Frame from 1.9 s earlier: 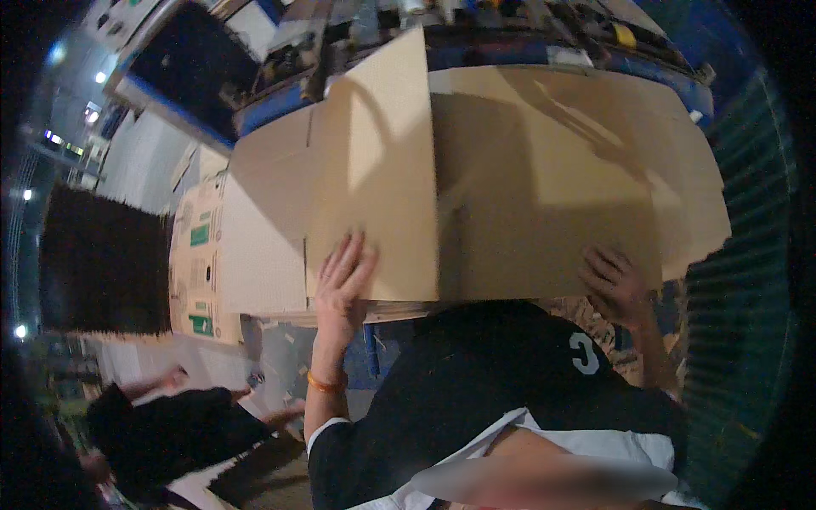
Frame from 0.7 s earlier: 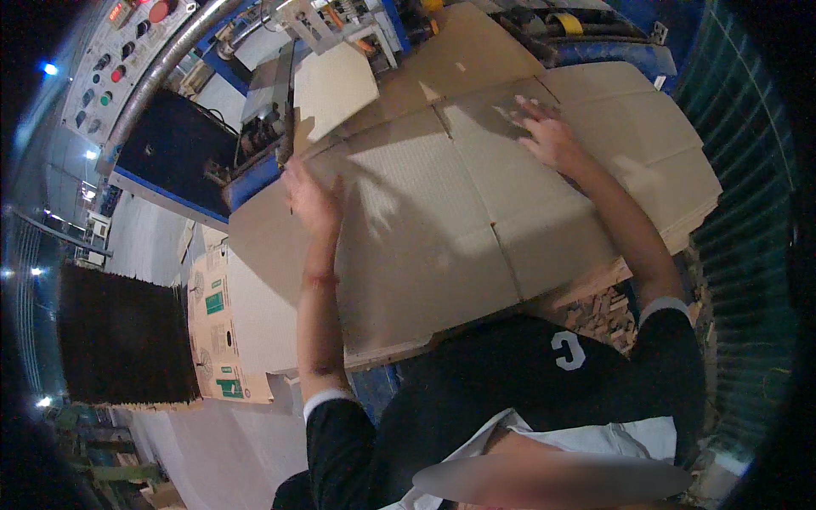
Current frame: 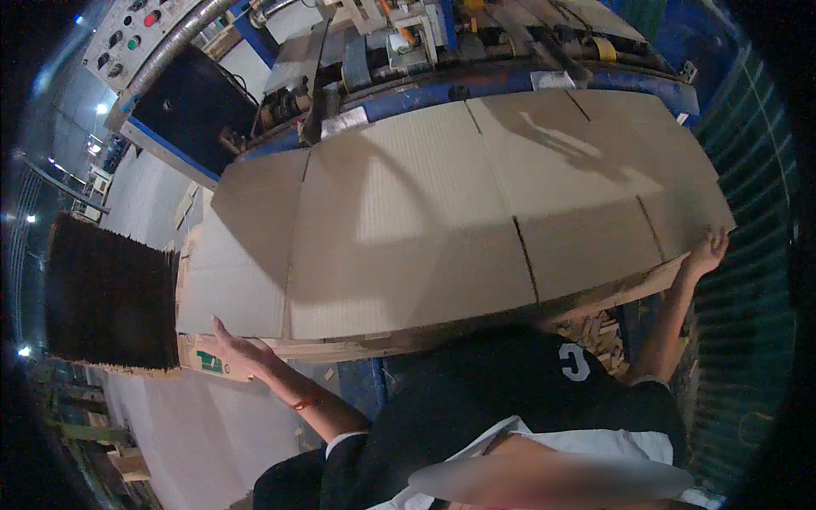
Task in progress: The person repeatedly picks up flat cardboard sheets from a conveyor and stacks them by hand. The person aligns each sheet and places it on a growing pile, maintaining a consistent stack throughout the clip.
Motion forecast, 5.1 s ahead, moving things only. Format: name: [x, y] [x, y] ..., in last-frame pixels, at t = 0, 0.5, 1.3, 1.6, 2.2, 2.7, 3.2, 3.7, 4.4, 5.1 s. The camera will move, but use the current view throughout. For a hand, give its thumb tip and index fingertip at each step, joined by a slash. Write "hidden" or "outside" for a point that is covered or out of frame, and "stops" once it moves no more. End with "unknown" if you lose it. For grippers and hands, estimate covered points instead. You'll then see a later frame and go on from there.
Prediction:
brown cardboard box blank: [456, 210] [469, 227] [474, 172] [453, 115] [445, 35] hidden hidden hidden hidden hidden
brown cardboard box blank: hidden hidden [475, 291] [475, 291] [471, 209] [468, 215] [463, 224] [480, 194] [443, 79] hidden
left hand: [216, 321]/[202, 329] [263, 339]/[249, 332] [373, 268]/[388, 242] [367, 172]/[371, 146] [246, 321]/[231, 321] [188, 319]/[173, 321] [305, 331]/[295, 310] [372, 298]/[388, 267] [351, 147]/[344, 112] [175, 41]/[140, 30]
right hand: [710, 228]/[719, 227] [670, 288]/[685, 265] [581, 249]/[577, 201] [549, 174]/[548, 139] [670, 228]/[687, 215] [705, 215]/[716, 215] [638, 301]/[646, 281] [586, 282]/[580, 239] [551, 128]/[548, 107] [596, 236]/[598, 210]

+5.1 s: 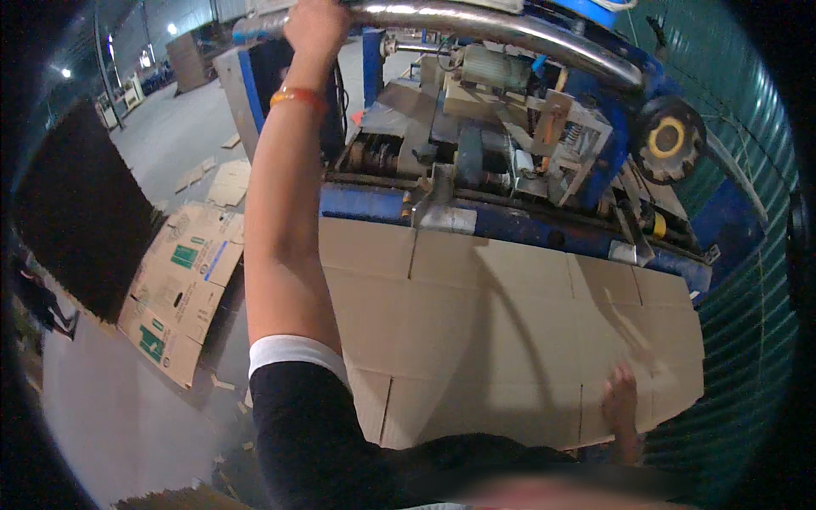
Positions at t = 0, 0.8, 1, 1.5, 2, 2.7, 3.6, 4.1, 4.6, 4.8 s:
brown cardboard box blank: [504, 338] [514, 321] [486, 323] [516, 338] [513, 346] [522, 286] hidden hidden hidden hidden
brown cardboard box blank: hidden hidden hidden hidden hidden [522, 400] [538, 349] [571, 366] stops
left hand: [342, 11]/outside [239, 405]/[195, 391] [312, 425]/[269, 421] [271, 386]/[249, 372] [373, 427]/[380, 404] [431, 351]/[457, 322] [281, 378]/[246, 383] [227, 356]/[225, 340] [399, 427]/[415, 406] [422, 421]/[453, 402]
right hand: [609, 386]/[617, 366] [676, 377]/[681, 371] [691, 375]/[696, 372] [714, 366]/[713, 357] [604, 444]/[606, 434] [596, 385]/[605, 345] [658, 388]/[674, 380] [703, 373]/[708, 367] [586, 453]/[586, 445] [583, 445]/[584, 432]

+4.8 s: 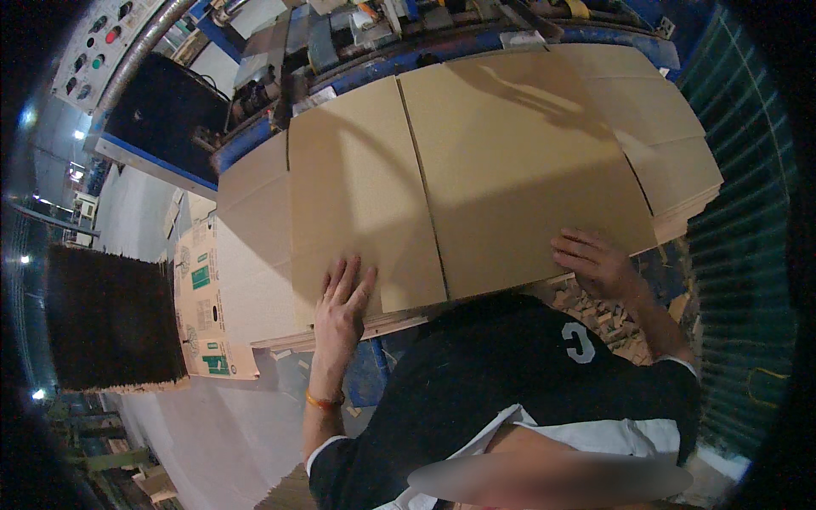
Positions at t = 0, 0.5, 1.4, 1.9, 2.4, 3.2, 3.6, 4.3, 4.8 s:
brown cardboard box blank: [462, 181] [438, 99] [318, 15] hidden hidden hidden hidden hidden hidden
brown cardboard box blank: hidden [456, 218] [425, 183] [428, 176] [455, 195] [453, 126] [426, 69] hidden hidden
brown cardboard box blank: hidden hidden hidden hidden hidden [457, 250] [457, 250] [462, 175] [452, 178]
left hand: [358, 297]/[374, 267] [327, 191]/[328, 153] [268, 310]/[249, 339] [205, 314]/[185, 317] [239, 326]/[225, 317] [344, 231]/[349, 190] [345, 127]/[331, 96] [250, 314]/[242, 330] [196, 313]/[194, 309]
right hand: [572, 274]/[559, 256] [530, 171]/[521, 128] [661, 178]/[674, 167] [691, 177]/[703, 173] [697, 215]/[708, 200] [559, 206]/[546, 158] [508, 111]/[504, 81] [663, 185]/[686, 181] [707, 169]/[719, 170]

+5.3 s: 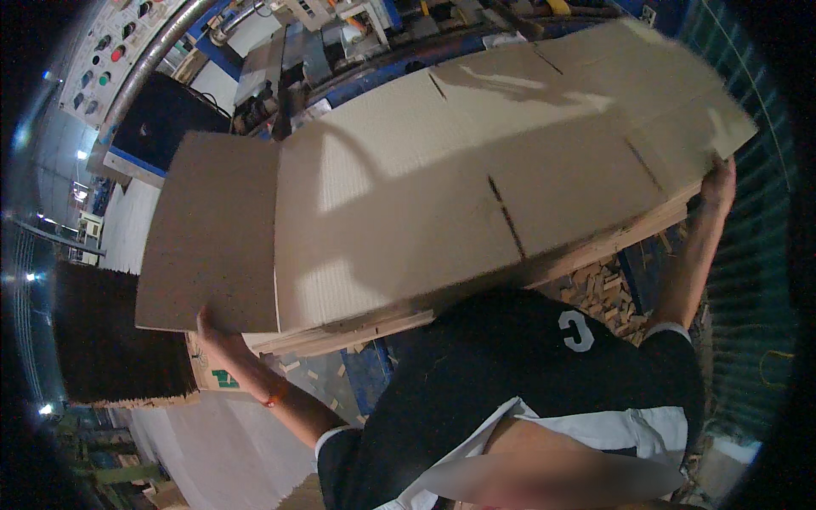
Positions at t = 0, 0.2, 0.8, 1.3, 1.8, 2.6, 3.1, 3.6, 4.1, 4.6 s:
brown cardboard box blank: [446, 181] [447, 189] [453, 161] [418, 75] [393, 19] hidden hidden hidden hidden hidden
brown cardboard box blank: hidden hidden [470, 272] [470, 272] [455, 168] [438, 178] [449, 177] [426, 110] [385, 46] hidden
brown cardboard box blank: hidden hidden hidden hidden hidden hidden hidden [456, 224] [456, 224] [426, 186]
left hand: [203, 308]/[204, 301] [256, 324]/[247, 317] [360, 274]/[372, 240] [329, 135]/[318, 108] [258, 319]/[245, 339] [228, 324]/[222, 315] [365, 301]/[374, 265] [347, 203]/[346, 164] [315, 160]/[269, 145] [261, 311]/[245, 331]
right hand: [716, 151]/[718, 142] [680, 208]/[689, 193] [568, 226]/[553, 187] [500, 112]/[491, 79] [650, 170]/[673, 158] [699, 158]/[704, 147] [595, 252]/[582, 230] [553, 164]/[540, 125] [559, 112]/[551, 78] [674, 157]/[681, 155]

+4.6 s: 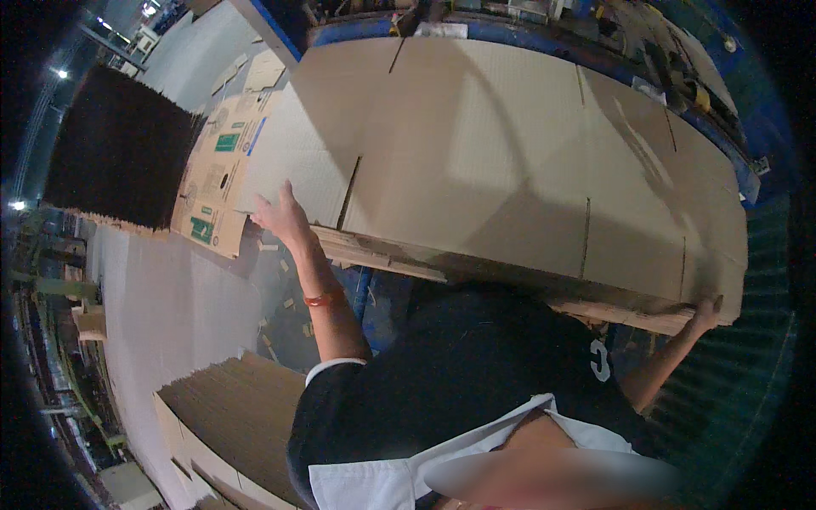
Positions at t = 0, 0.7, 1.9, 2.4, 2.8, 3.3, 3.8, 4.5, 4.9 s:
brown cardboard box blank: [516, 159] [555, 193] [554, 53] outside hidden hidden hidden hidden hidden
brown cardboard box blank: hidden hidden [552, 178] [518, 160] [510, 152] [560, 5] [548, 188] [544, 180] [557, 138]
left hand: [284, 183]/[253, 194] [277, 206]/[275, 194] [456, 71]/[459, 27] [466, 256]/[486, 209] [482, 263]/[499, 219] [274, 192]/[292, 125] [249, 165]/[259, 156] [386, 226]/[425, 201] [402, 178]/[430, 148]
right hand: [710, 286]/[716, 289] [720, 339]/[733, 337] [599, 127]/[607, 102] [584, 77]/[590, 74] [640, 30]/[652, 38] [724, 242]/[750, 222] [710, 364]/[711, 360] [604, 321]/[600, 302] [612, 268]/[625, 217]

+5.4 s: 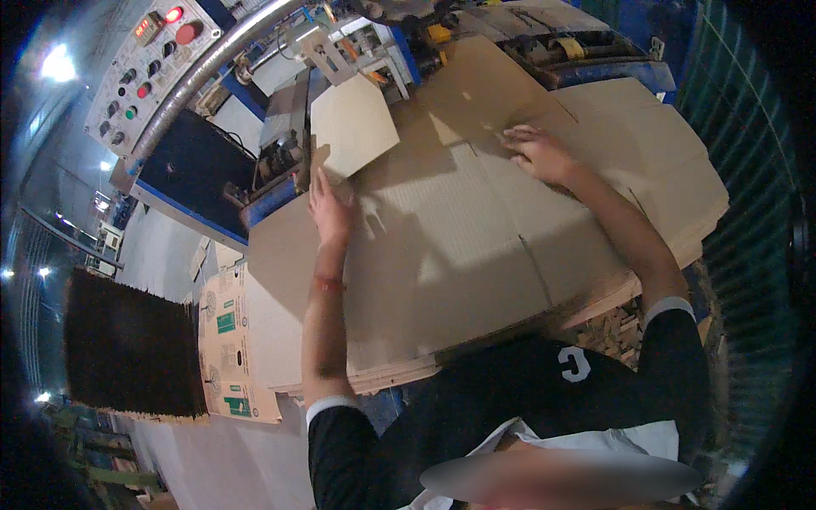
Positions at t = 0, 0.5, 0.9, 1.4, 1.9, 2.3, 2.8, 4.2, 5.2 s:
brown cardboard box blank: [472, 236] [492, 217] [479, 230] [475, 255] [470, 233] [451, 159] [434, 87] hidden hidden
brown cardboard box blank: hidden hidden hidden hidden [489, 340] [489, 340] [489, 340] [472, 257] [449, 150]
left hand: [347, 198]/[320, 171] [281, 353]/[262, 355] [245, 368]/[244, 365] [257, 362]/[258, 353] [374, 345]/[387, 314] [350, 248]/[353, 218] [300, 265]/[262, 248] [303, 373]/[297, 365] [359, 234]/[361, 205]
right hand: [517, 165]/[507, 143] [656, 210]/[683, 205] [707, 191]/[718, 186] [721, 231]/[735, 211] [594, 299]/[579, 275] [547, 209]/[535, 168] [586, 181]/[598, 150] [665, 292]/[673, 276] [531, 202]/[520, 164]

